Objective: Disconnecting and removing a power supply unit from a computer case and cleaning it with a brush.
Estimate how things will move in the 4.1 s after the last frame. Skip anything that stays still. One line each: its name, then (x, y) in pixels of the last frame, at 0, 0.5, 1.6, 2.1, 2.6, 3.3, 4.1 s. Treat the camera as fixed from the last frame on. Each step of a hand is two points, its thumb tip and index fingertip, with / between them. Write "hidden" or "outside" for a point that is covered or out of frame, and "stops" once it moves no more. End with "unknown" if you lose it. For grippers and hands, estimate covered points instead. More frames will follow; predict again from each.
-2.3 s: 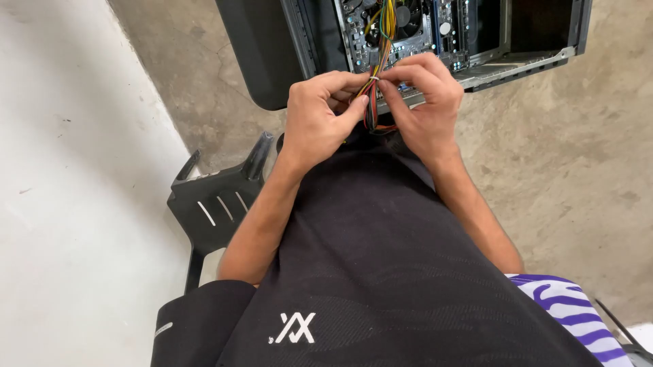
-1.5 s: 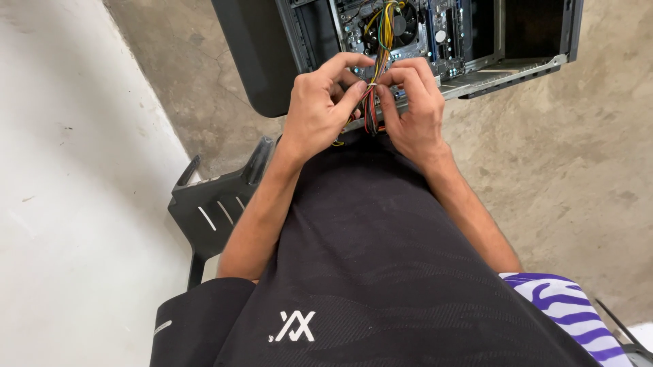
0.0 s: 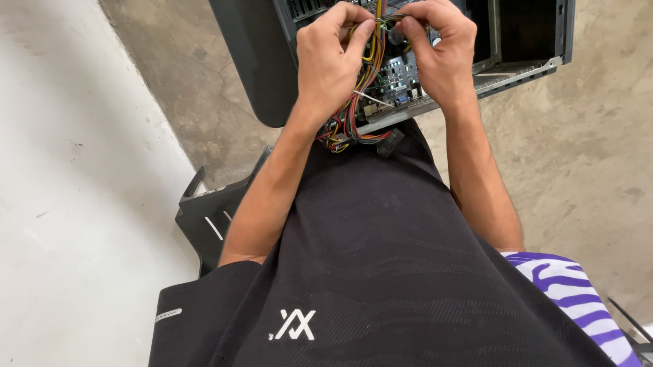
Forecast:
bundle of multicolored power supply cables: (371, 69) (372, 70) (377, 56) (376, 55) (379, 52) stops
left hand: (371, 22)/(371, 26) (361, 28)/(366, 30) (371, 35)/(369, 41) (373, 28)/(367, 37) stops
right hand: (402, 16)/(396, 17) (400, 16)/(394, 18) (390, 19)/(391, 26) (384, 21)/(390, 19) (394, 27)/(397, 39) (388, 22)/(397, 25) (389, 29)/(390, 43)

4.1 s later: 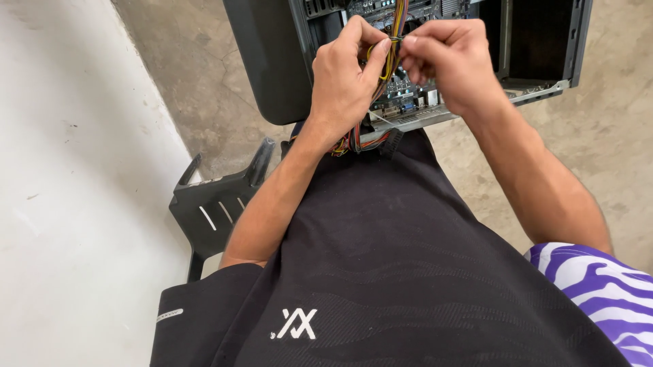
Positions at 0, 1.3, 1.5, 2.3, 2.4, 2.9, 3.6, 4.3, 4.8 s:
bundle of multicolored power supply cables: (391, 63) (388, 62) (389, 62) (390, 59) (389, 59) (388, 61) (356, 128) (356, 125) (384, 72)
green twist tie: (397, 39) (394, 40) (397, 40) (394, 41) (393, 41) (403, 40) (414, 33) (399, 35) (410, 34)
left hand: (385, 40)/(379, 49) (384, 44)/(378, 52) (385, 43)/(378, 50) (385, 45)/(379, 51) (384, 46)/(379, 51) (384, 44)/(379, 52) (403, 41)/(399, 39) (398, 39)/(396, 31) (402, 48)/(389, 16)
right hand: (402, 41)/(401, 55) (408, 40)/(406, 65) (402, 39)/(404, 52) (398, 43)/(402, 49) (397, 41)/(400, 49) (417, 37)/(424, 41) (424, 29)/(423, 32) (401, 28)/(406, 31) (421, 24)/(424, 30)

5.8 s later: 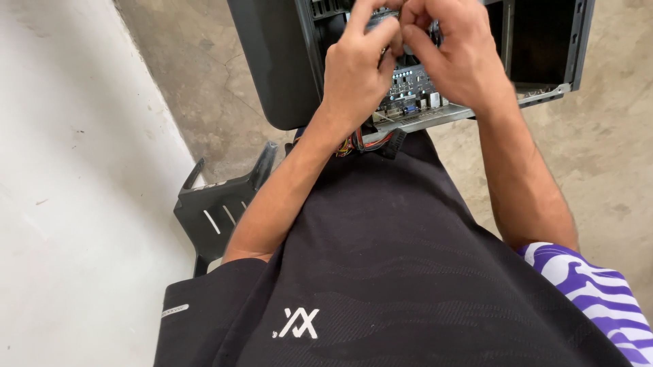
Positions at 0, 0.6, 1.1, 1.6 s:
bundle of multicolored power supply cables: (357, 138) (387, 76) (384, 77) (382, 88)
green twist tie: (411, 32) (415, 31) (420, 32) (476, 31)
left hand: (383, 54)/(389, 53) (401, 47)/(393, 17) (400, 43)/(395, 36) (389, 74)/(393, 77)
right hand: (411, 27)/(412, 36) (438, 17)/(436, 27) (452, 18)/(450, 22) outside/(472, 18)

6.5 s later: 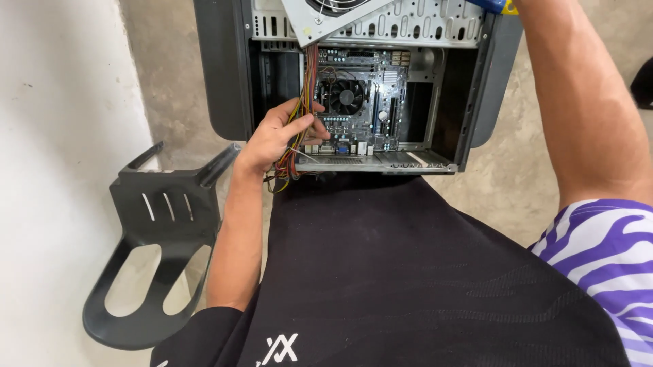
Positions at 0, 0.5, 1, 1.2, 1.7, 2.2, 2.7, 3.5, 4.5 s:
bundle of multicolored power supply cables: (303, 112) (305, 96) (300, 114) (302, 112) (305, 111) (304, 115) (309, 121) (299, 114) (306, 113)
blue and yellow handled brush: hidden hidden (473, 53) (338, 69) (327, 87) (316, 108) (326, 120) (343, 126) (342, 117)
left hand: (312, 115)/(323, 111) (307, 93)/(318, 99) (308, 108)/(313, 79) (313, 113)/(304, 71) (316, 115)/(312, 88) (309, 116)/(302, 76) (307, 118)/(307, 79) (300, 102)/(302, 69) (309, 89)/(317, 74)

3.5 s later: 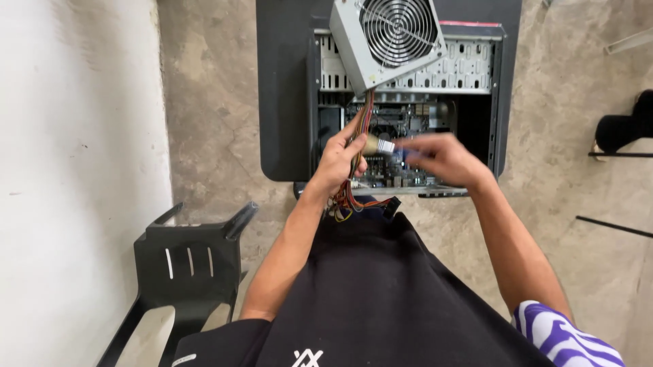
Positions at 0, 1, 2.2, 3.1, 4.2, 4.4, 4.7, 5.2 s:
bundle of multicolored power supply cables: (360, 143) (358, 147) (359, 160) (355, 152) (361, 142) (360, 151) (360, 144) (361, 144)
blue and yellow handled brush: (398, 151) (405, 137) (384, 145) (383, 120) (372, 166) (377, 154) (376, 167) (383, 169)
left hand: (364, 132)/(364, 107) (363, 126)/(366, 116) (369, 140)/(371, 121) (364, 159)/(368, 141) (361, 157)/(362, 135) (365, 158)/(365, 136) stops
right hand: (408, 154)/(395, 137) (429, 149)/(413, 131) (378, 161)/(375, 159) (374, 133)/(375, 129) (366, 171)/(365, 166) (366, 168)/(370, 164) (370, 175)/(376, 166) (372, 169)/(378, 166)

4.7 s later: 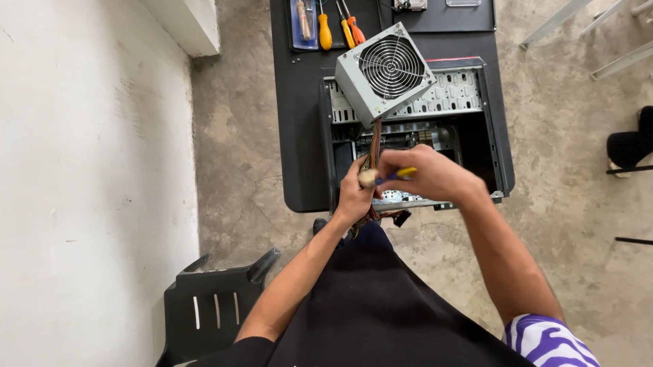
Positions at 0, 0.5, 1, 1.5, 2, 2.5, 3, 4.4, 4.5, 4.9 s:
bundle of multicolored power supply cables: (371, 165) (372, 165) (372, 156) (367, 183) (367, 186) (366, 181) (368, 174) (373, 165) (374, 159) (378, 153)
blue and yellow handled brush: (388, 176) (394, 176) (399, 168) (405, 182) (410, 186) (398, 215) (432, 210) (508, 179) stops
left hand: (378, 174)/(374, 156) (381, 177)/(374, 158) (372, 172)/(374, 158) (355, 156)/(374, 151) (357, 157)/(380, 159) (362, 155)/(382, 156) (368, 162)/(374, 152) (377, 173)/(375, 152) (382, 167)/(366, 152) (384, 162)/(366, 146)
right hand: (384, 180)/(387, 171) (384, 173)/(389, 169) (394, 167)/(398, 167) (394, 186)/(395, 190) (390, 194)/(390, 197) (384, 219)/(386, 218) (468, 188)/(433, 195) (473, 88)/(474, 80) (452, 86)/(452, 75) (467, 80)/(467, 81)

